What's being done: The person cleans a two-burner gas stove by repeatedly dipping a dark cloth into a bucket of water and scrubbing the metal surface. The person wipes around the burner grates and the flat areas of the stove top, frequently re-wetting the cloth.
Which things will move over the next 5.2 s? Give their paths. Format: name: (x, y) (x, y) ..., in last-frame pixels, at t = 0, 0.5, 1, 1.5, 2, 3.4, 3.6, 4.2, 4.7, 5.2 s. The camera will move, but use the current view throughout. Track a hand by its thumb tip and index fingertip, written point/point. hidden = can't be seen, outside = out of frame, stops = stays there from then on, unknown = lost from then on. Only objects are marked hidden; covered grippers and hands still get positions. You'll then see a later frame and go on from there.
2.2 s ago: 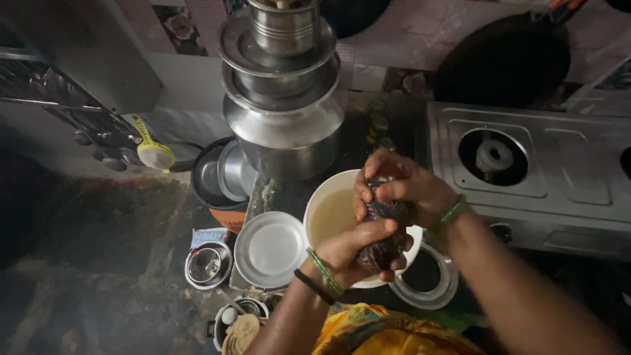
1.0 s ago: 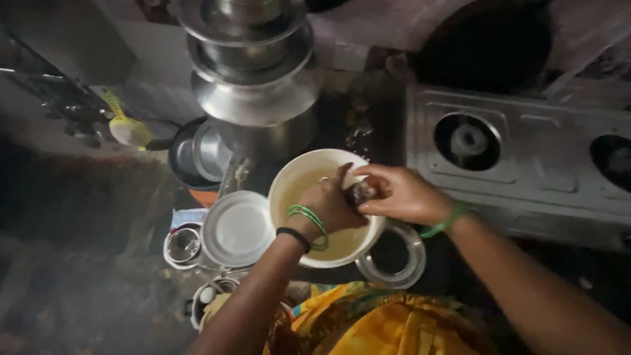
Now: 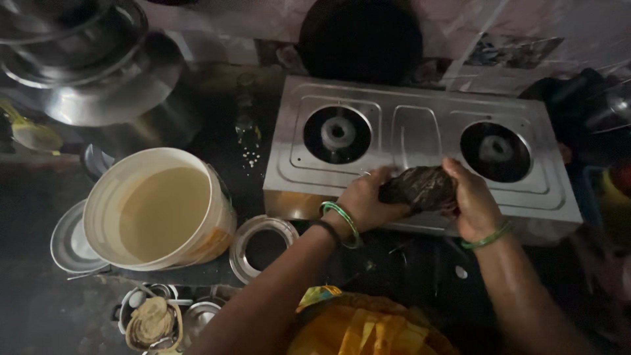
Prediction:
dark brown cloth: (420, 188) (425, 184) (458, 132) (441, 156) (420, 149) (476, 134) (452, 174) (412, 175) (462, 124) (410, 163)
left hand: (400, 209)/(391, 165) (403, 170)/(395, 165) (458, 143)/(446, 115) (413, 112)/(394, 105) (411, 114)/(398, 108) (348, 169)/(349, 154) (315, 181)/(313, 170) (294, 181)/(277, 155) (296, 183)/(279, 157) (289, 190)/(269, 158)
right hand: (449, 159)/(442, 170) (460, 185)/(464, 174) (461, 129)/(466, 97) (477, 160)/(472, 129) (466, 160)/(461, 137) (514, 73)/(522, 66) (475, 103)/(485, 98) (427, 145)/(422, 146) (509, 92)/(500, 99) (400, 182)/(402, 147)

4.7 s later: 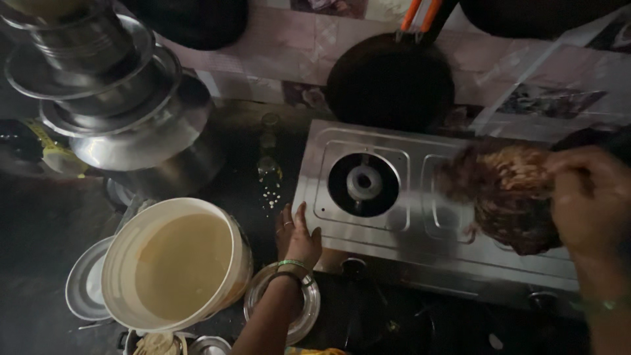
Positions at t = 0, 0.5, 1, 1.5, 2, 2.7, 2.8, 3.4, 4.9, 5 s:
dark brown cloth: (505, 192) (443, 223) (390, 217) (303, 187) (301, 139) (354, 127) (374, 131) (399, 213) (462, 243) (456, 225)
left hand: (318, 231)/(302, 203) (309, 237)/(291, 202) (288, 222)/(277, 204) (278, 228)/(292, 223) (302, 191)/(280, 174) (320, 194)/(301, 169) (321, 195)/(300, 169) (345, 215)/(331, 185) (434, 241)/(430, 205) (436, 243)/(430, 206)
right hand: (561, 165)/(551, 172) (431, 242)/(434, 205) (368, 244)/(383, 211) (299, 200)/(311, 190) (293, 150)/(293, 128) (364, 151)/(352, 131) (382, 157)/(373, 135) (403, 240)/(399, 206) (470, 266)/(460, 238) (466, 237)/(456, 212)

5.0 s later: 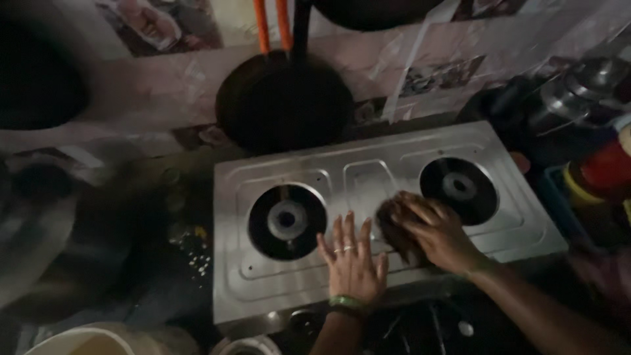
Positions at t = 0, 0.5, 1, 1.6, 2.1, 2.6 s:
dark brown cloth: (398, 227) (378, 194) (437, 143) (526, 216) (381, 249) (247, 270)
left hand: (383, 256)/(365, 221) (425, 218)/(394, 201) (454, 220)/(428, 196) (405, 245)/(388, 223) (247, 325)/(240, 294) (234, 324)/(212, 288)
right hand: (412, 234)/(394, 214) (408, 224)/(387, 211) (465, 154)/(441, 150) (513, 244)/(509, 214) (376, 289)/(362, 255) (273, 302)/(246, 288)

